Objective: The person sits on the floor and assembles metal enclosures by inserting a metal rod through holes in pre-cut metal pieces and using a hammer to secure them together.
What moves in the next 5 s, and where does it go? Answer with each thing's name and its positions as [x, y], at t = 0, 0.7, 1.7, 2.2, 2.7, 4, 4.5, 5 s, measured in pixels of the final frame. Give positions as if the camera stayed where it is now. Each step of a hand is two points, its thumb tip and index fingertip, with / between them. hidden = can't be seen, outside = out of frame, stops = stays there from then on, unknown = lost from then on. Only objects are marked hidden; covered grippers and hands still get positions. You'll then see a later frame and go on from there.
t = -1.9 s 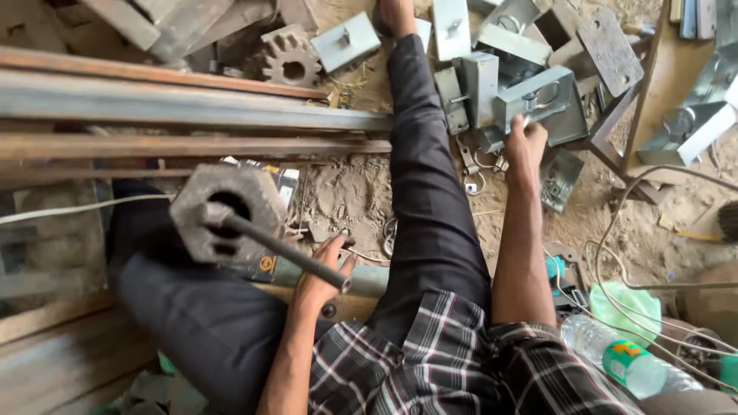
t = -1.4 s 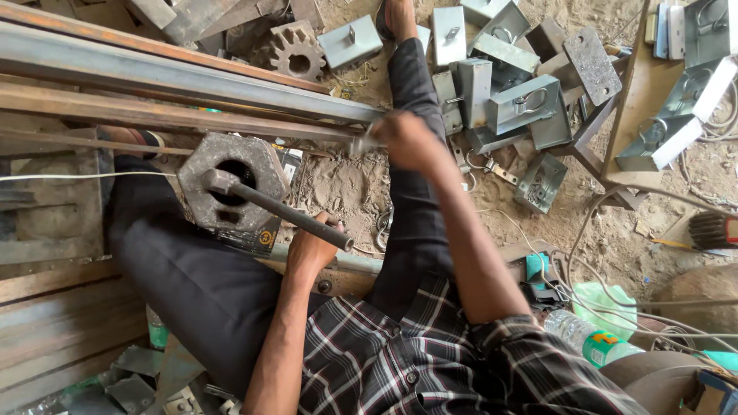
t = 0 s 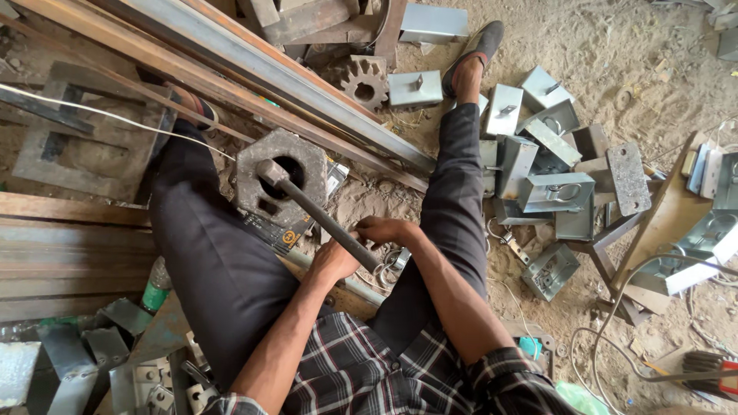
metal ring latch with bolt: hidden hidden hidden hidden hidden [354, 233] [364, 220] [372, 208]
left hand: [363, 248]/[356, 240] [355, 234]/[349, 234] [358, 238]/[350, 236] [356, 237]/[350, 234] [354, 234]/[348, 235] [354, 230]/[347, 232] stops
right hand: [354, 231]/[351, 233] [362, 249]/[366, 257] [369, 226]/[378, 226] [363, 236]/[363, 243] [360, 239]/[367, 249] [355, 258]/[362, 263] [356, 247]/[357, 241] [359, 225]/[370, 218]

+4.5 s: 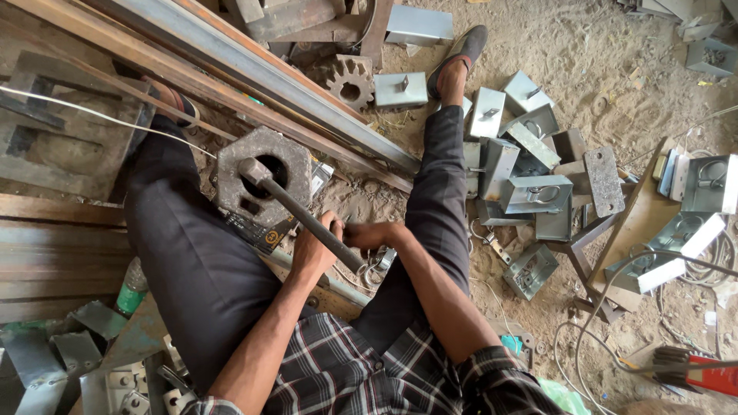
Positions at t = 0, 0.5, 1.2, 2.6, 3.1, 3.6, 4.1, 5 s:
left hand: [340, 224]/[336, 226] [339, 223]/[336, 227] [346, 247]/[342, 217] [351, 225]/[330, 232] stops
right hand: [343, 244]/[344, 239] [346, 222]/[357, 215] [349, 242]/[342, 233] [337, 204]/[348, 214] [338, 214]/[349, 216] [341, 214]/[353, 216] [337, 222]/[339, 214] [347, 182]/[348, 207]

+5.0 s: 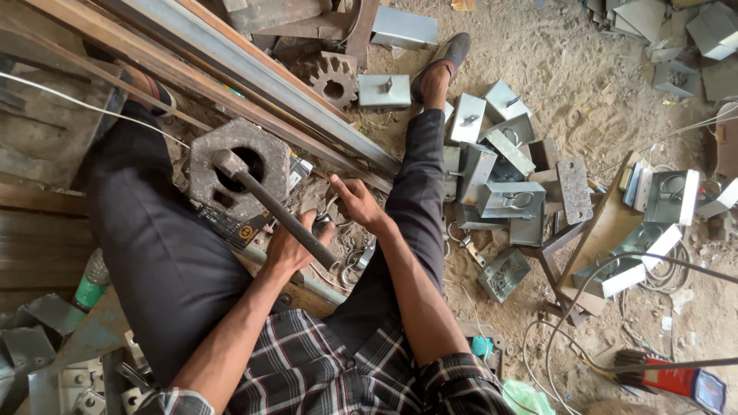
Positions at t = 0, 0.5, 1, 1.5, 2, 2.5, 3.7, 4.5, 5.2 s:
metal ring latch with bolt: [329, 210] [331, 211] [332, 211] [334, 204] [330, 209] [337, 206] [331, 234] [336, 238] hidden
left hand: [334, 224]/[316, 223] [337, 225]/[316, 226] [338, 228]/[315, 227] [336, 226]/[315, 225] [336, 224]/[315, 227] [341, 220]/[325, 224] [332, 201]/[328, 193] [341, 199]/[339, 193] [324, 213]/[316, 197]
right hand: [335, 178]/[334, 204] [326, 192]/[325, 204] [328, 189]/[326, 200] [323, 200]/[325, 199] [326, 194]/[330, 199] [345, 173]/[339, 189] [324, 215]/[319, 219] [324, 230]/[324, 238] [328, 228]/[324, 218]

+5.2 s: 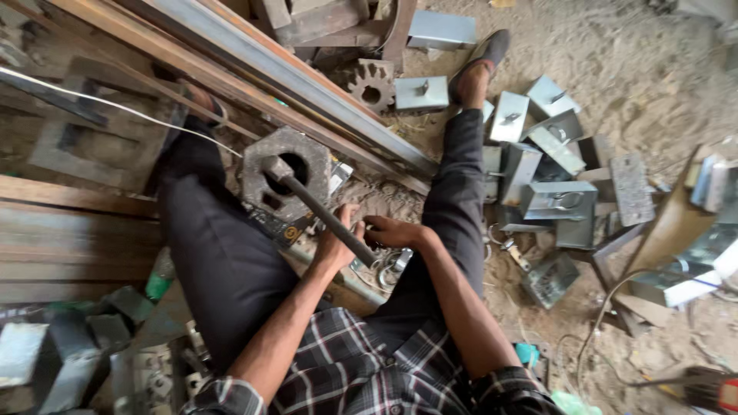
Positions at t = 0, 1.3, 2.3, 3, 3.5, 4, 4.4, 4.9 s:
left hand: [361, 219]/[354, 204] [352, 228]/[355, 203] [354, 222]/[356, 203] [352, 219]/[357, 203] [352, 221]/[357, 204] [352, 222]/[356, 205] [354, 220]/[356, 205] [372, 227]/[355, 221]
right hand: [366, 234]/[362, 224] [356, 260]/[350, 250] [374, 253]/[385, 254] [367, 252]/[365, 254] [378, 233]/[381, 231] [372, 226]/[374, 231] [374, 223]/[377, 224] [380, 206]/[390, 213]

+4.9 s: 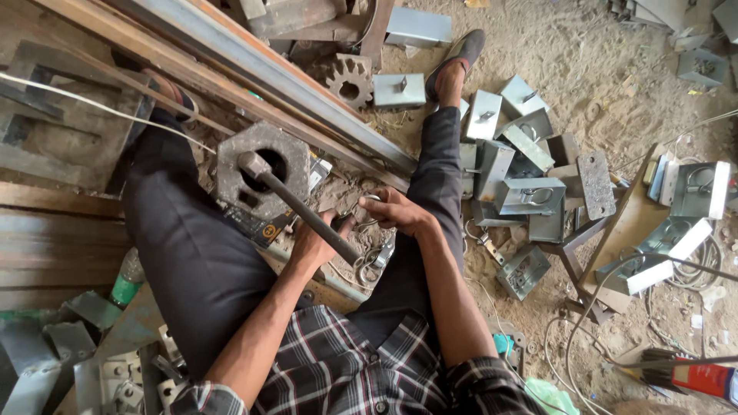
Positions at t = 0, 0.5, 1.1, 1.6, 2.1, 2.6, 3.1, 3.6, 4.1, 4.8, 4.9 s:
metal ring latch with bolt: [362, 207] [354, 210] [351, 210] [351, 211] [349, 209] [353, 200] [353, 205] [349, 210] stops
left hand: [353, 222]/[336, 216] [348, 225]/[328, 229] [350, 221]/[329, 236] [355, 223]/[331, 235] [356, 221]/[332, 232] [355, 221]/[331, 227] [353, 222]/[329, 238] [349, 228]/[328, 232] [349, 226]/[327, 225] [348, 227]/[326, 230] [348, 229]/[326, 233]
right hand: [362, 200]/[372, 207] [346, 215]/[353, 208] [346, 197]/[352, 202] [350, 188]/[364, 211] [356, 178]/[366, 200] [348, 185]/[361, 201] [341, 197]/[353, 190] [337, 198]/[350, 215] [342, 192]/[347, 203] [336, 201]/[348, 209] [334, 201]/[345, 203]

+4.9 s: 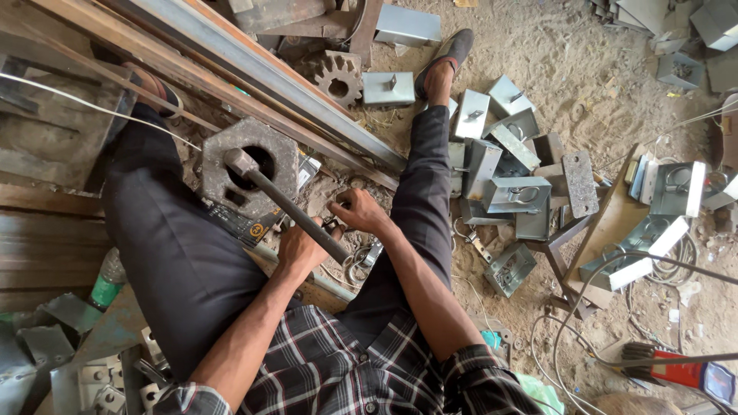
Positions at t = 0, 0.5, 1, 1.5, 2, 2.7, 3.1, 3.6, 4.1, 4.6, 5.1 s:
left hand: [342, 231]/[320, 236] [340, 224]/[322, 235] [342, 222]/[323, 220] [343, 225]/[320, 232] [341, 225]/[323, 224] [346, 227]/[324, 234] stops
right hand: [327, 203]/[338, 206] [337, 199]/[344, 207] stops

